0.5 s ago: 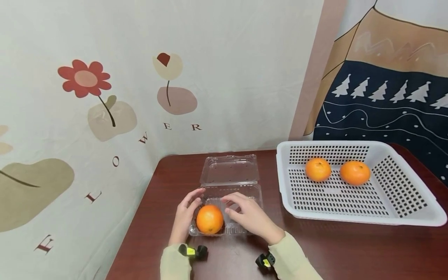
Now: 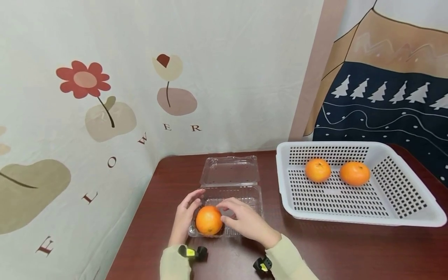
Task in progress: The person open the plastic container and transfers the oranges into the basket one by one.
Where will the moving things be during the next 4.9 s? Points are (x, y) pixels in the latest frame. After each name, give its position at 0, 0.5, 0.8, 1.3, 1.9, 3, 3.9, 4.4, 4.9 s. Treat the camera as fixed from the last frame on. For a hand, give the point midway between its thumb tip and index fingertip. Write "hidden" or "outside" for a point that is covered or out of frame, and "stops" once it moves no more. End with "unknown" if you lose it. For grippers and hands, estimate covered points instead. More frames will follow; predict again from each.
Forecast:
right hand: (212, 213) (210, 217) (208, 218) (206, 220) (205, 219) (203, 218) (201, 219) stops

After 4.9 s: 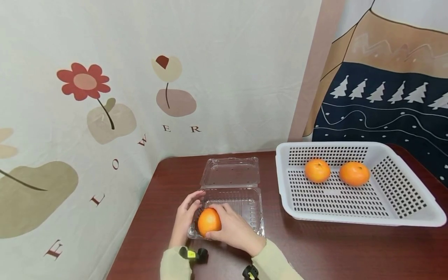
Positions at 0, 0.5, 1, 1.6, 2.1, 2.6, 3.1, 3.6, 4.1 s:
orange: (210, 222) (211, 222) (212, 221) (212, 220) (212, 218) (212, 218) (213, 217) (214, 214) (217, 209)
right hand: (201, 222) (202, 222) (202, 221) (202, 221) (203, 217) (202, 217) (202, 216) (204, 212) (207, 207)

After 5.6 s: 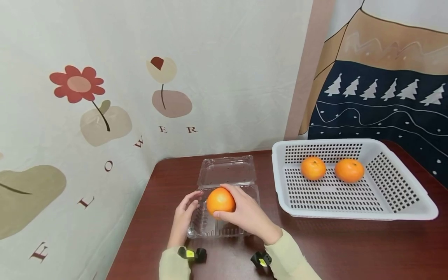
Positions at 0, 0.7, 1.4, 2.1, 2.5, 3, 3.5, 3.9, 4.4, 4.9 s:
orange: (221, 202) (223, 201) (225, 197) (229, 194) (230, 193) (231, 193) (232, 193) (234, 193) (235, 190) (240, 187)
right hand: (210, 200) (213, 197) (215, 194) (218, 192) stops

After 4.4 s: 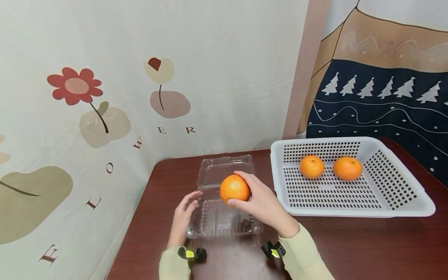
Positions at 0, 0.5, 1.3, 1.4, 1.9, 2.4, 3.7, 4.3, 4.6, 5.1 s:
orange: (234, 190) (239, 187) (246, 182) (247, 181) (252, 180) (257, 179) (275, 174) (287, 171) (294, 170) (304, 168)
right hand: (224, 187) (228, 184) (237, 180) (238, 179) (244, 176) (249, 175) (268, 169) (280, 166) (288, 164) (299, 162)

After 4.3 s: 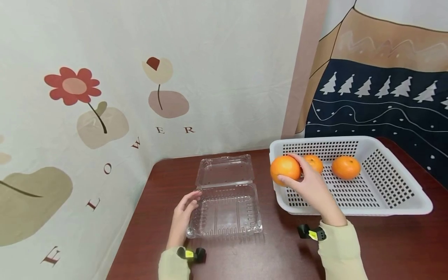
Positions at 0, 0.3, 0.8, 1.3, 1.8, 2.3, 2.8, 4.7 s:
orange: (286, 170) (293, 169) (303, 167) (308, 167) (315, 169) (322, 171) (330, 173) (334, 186)
right hand: (279, 165) (287, 163) (298, 161) (303, 161) (310, 163) (318, 164) (324, 167) (325, 181)

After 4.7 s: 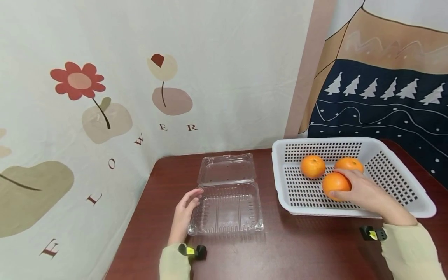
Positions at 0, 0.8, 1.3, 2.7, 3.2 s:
orange: (337, 187) (339, 194) (338, 198) (340, 192) (343, 191)
right hand: (327, 182) (329, 188) (327, 193) (332, 183) (334, 180)

